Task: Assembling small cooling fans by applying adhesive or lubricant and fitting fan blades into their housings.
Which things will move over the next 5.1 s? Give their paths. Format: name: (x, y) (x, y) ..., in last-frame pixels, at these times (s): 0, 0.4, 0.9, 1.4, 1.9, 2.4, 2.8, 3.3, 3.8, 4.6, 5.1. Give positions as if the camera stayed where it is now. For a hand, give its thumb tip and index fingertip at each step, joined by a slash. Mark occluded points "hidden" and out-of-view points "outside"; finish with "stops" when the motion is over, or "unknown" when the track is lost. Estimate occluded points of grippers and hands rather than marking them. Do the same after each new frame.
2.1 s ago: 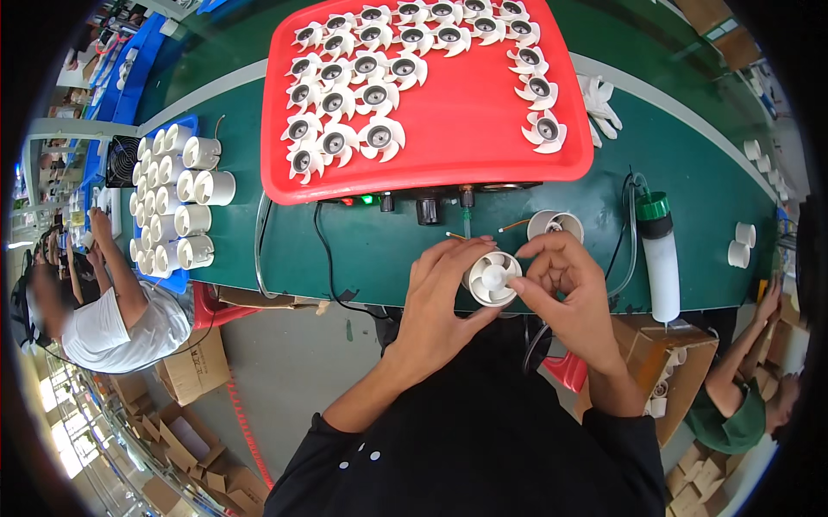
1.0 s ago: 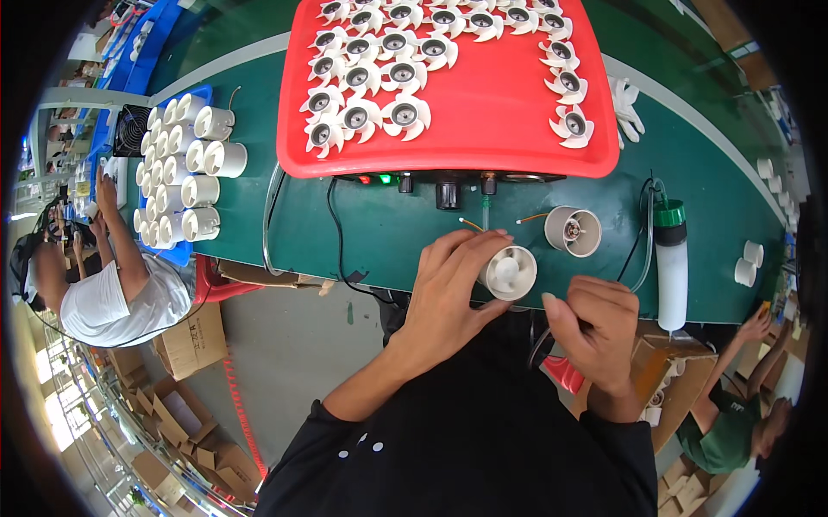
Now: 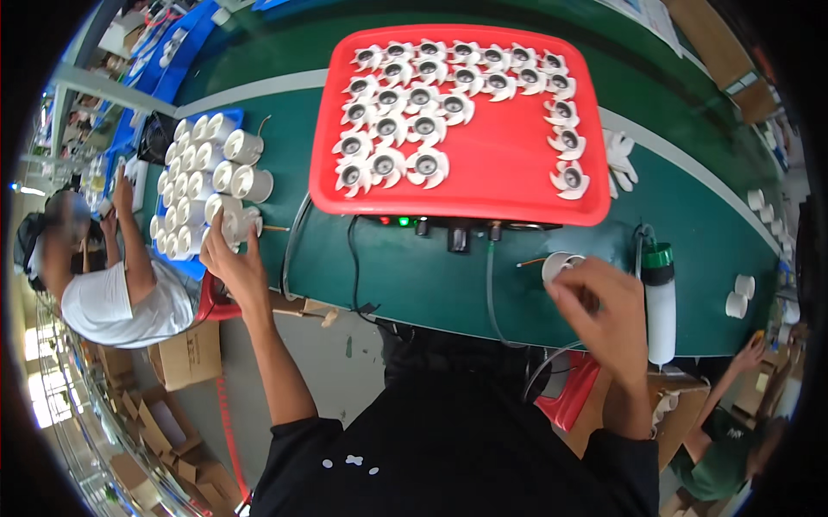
white cylindrical fan housing: (561, 269) (561, 269) (561, 269) (579, 280) (533, 289) (524, 299) (425, 281) (246, 249) stops
white fan blade: (498, 85) (498, 85) (509, 90) (605, 245) (533, 289) (523, 298) (420, 283) (241, 249) stops
left hand: (255, 228)/(225, 209) (250, 226)/(226, 206) (430, 279)/(424, 250) (566, 304)/(574, 259) (534, 310)/(534, 266) (518, 322)/(524, 270) (453, 304)/(413, 251) (271, 254)/(221, 244) (286, 237)/(224, 242) (252, 263)/(241, 252) (246, 249)/(228, 246)
right hand: (551, 291)/(562, 285) (541, 147)/(542, 137) (524, 117)/(522, 111) (604, 273)/(612, 266) (554, 294)/(561, 287) (540, 307)/(553, 312) (552, 316)/(562, 319) (543, 314)/(550, 319) (573, 311)/(578, 311) (590, 315)/(588, 327) (571, 315)/(572, 326)

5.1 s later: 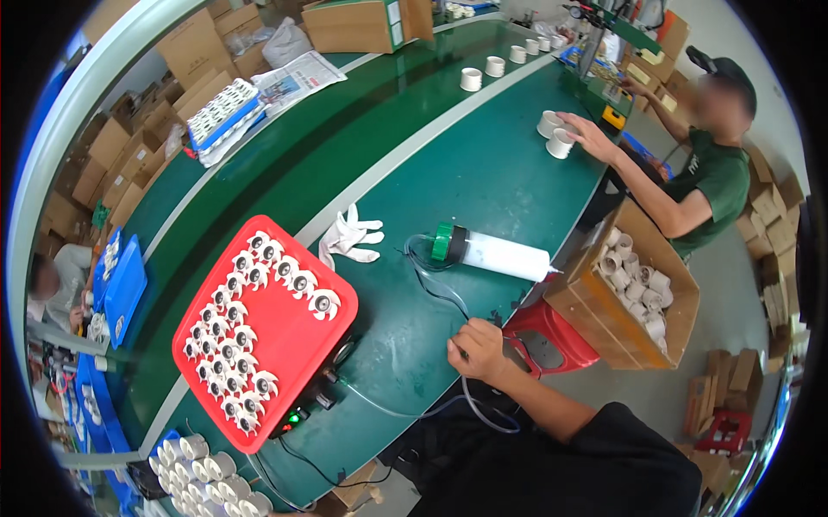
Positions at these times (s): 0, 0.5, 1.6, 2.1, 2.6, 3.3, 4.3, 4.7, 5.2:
left hand: (266, 507)/(256, 515) outside (241, 477)/(234, 485) (243, 438)/(231, 440) (268, 506)/(255, 506) (276, 514)/outside (272, 516)/outside stops
right hand: (449, 341)/(458, 345) (450, 352)/(459, 354) (519, 194)/(527, 198) (533, 198)/(538, 201) (559, 189)/(562, 192) (534, 178)/(542, 175) (538, 173)/(548, 175) unknown

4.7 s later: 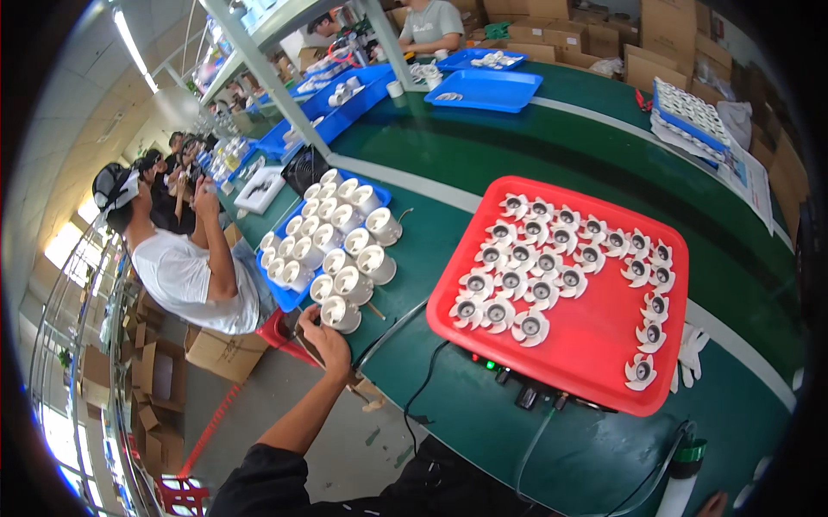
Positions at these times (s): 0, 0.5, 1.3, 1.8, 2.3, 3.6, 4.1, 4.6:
white cylindrical fan housing: hidden hidden hidden hidden hidden hidden (713, 499) (598, 482)
left hand: (325, 313)/(314, 306) (324, 315)/(313, 304) (325, 317)/(313, 303) (329, 318)/(314, 301) (320, 321)/(307, 305) (315, 284)/(295, 275) (300, 325)/(278, 316) (537, 493)/(573, 424)

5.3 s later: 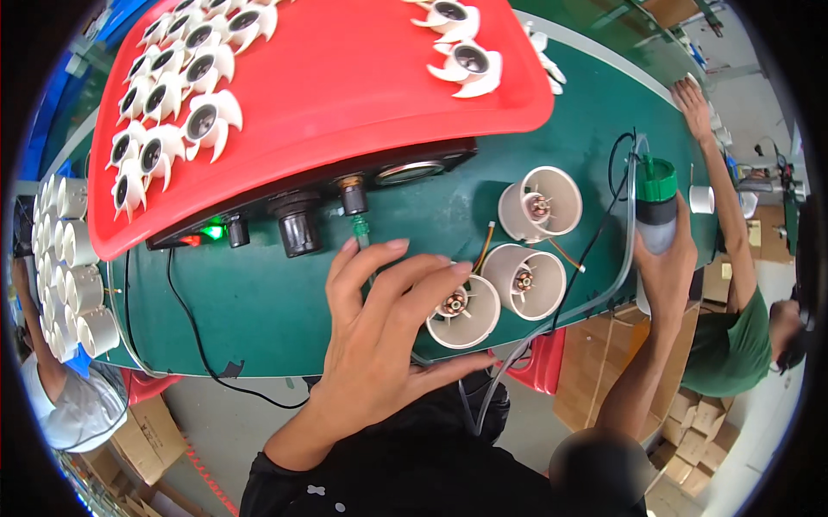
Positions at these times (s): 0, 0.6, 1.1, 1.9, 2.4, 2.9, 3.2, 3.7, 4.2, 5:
white cylindrical fan housing: (462, 310) (445, 315) (445, 315) (445, 315) (445, 315) (485, 304) (495, 306) (496, 305) (497, 304) (490, 304)
white cylindrical fan housing: (541, 204) (550, 212) (544, 207) (555, 222) (493, 236) stops
white dispenser syringe with green cap: (657, 233) (636, 221) (630, 221) (634, 225) (670, 251) (662, 271) (646, 305) (641, 298) (647, 307) (660, 257)
left hand: (468, 351)/(458, 273) (512, 241)/(553, 216) (520, 235)/(530, 224) (498, 274)/(525, 260) (460, 354)/(427, 265) (469, 336)/(469, 264) (484, 338)/(466, 268) (484, 336)/(469, 267) (487, 333)/(470, 269) (486, 342)/(511, 274)
right hand: (638, 224)/(672, 188) (622, 229)/(652, 189) (620, 226)/(650, 189) (623, 229)/(652, 192) (661, 250)/(687, 211) unknown

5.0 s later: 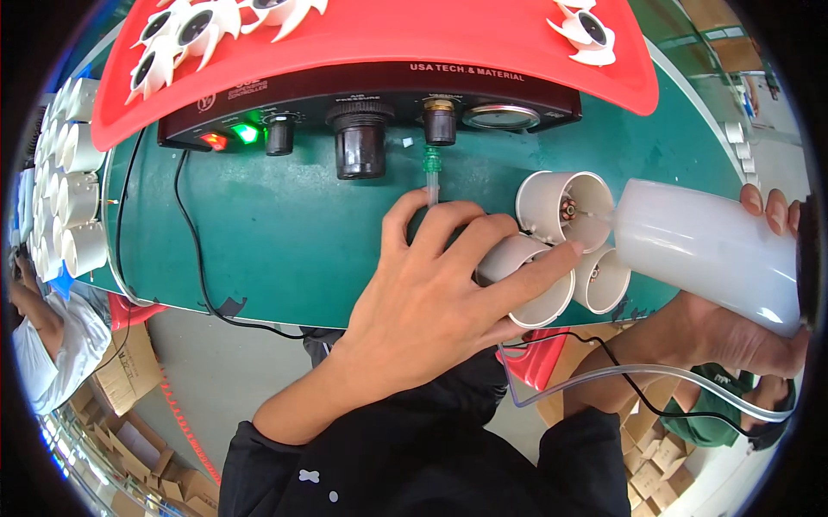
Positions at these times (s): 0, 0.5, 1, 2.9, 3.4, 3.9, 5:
white cylindrical fan housing: (530, 282) (530, 282) (530, 282) (530, 282) (530, 282) (530, 282) (418, 208)
white dispenser syringe with green cap: (704, 276) (712, 251) (711, 251) hidden hidden (729, 342) hidden
left hand: (517, 321)/(565, 253) (516, 322)/(566, 251) (515, 321)/(568, 253) (483, 306)/(543, 286) (493, 303)/(552, 283) (489, 318)/(513, 228) (456, 236)/(403, 169)

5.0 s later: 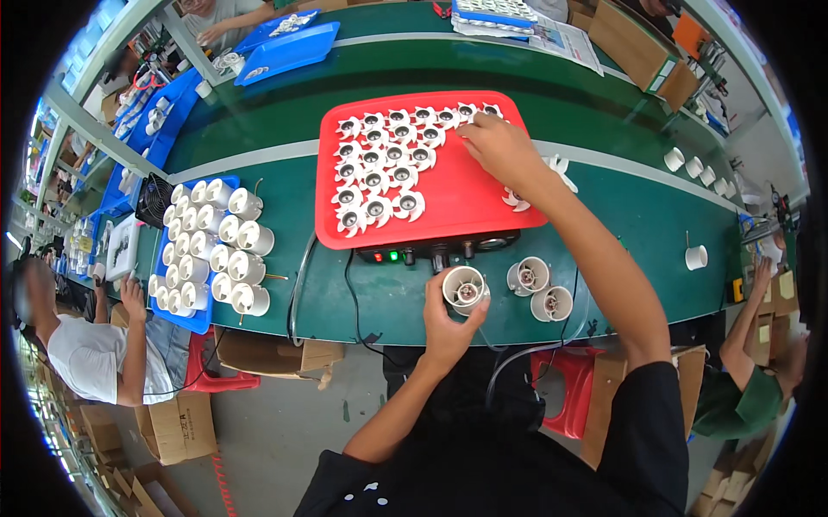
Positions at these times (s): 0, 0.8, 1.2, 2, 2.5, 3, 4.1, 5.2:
white fan blade: (466, 131) (506, 238) (504, 336) (471, 325) (490, 336) (486, 321) (138, 250) hidden
white cylindrical fan housing: (464, 290) (471, 307) (474, 317) (471, 325) (489, 334) (485, 321) (141, 253) hidden
left hand: (483, 300)/(455, 273) (488, 326)/(465, 286) (481, 339)/(472, 289) (476, 346)/(472, 298) (487, 356)/(487, 308) (487, 346)/(483, 318) (149, 244)/(132, 254) (518, 319)/(514, 279)
right hand: (473, 144)/(469, 135) (531, 258)/(528, 247) (513, 346)/(513, 337) (499, 322)/(505, 310) (503, 336)/(506, 328) (557, 332)/(567, 334) (539, 324)/(543, 322) (507, 211)/(513, 206)

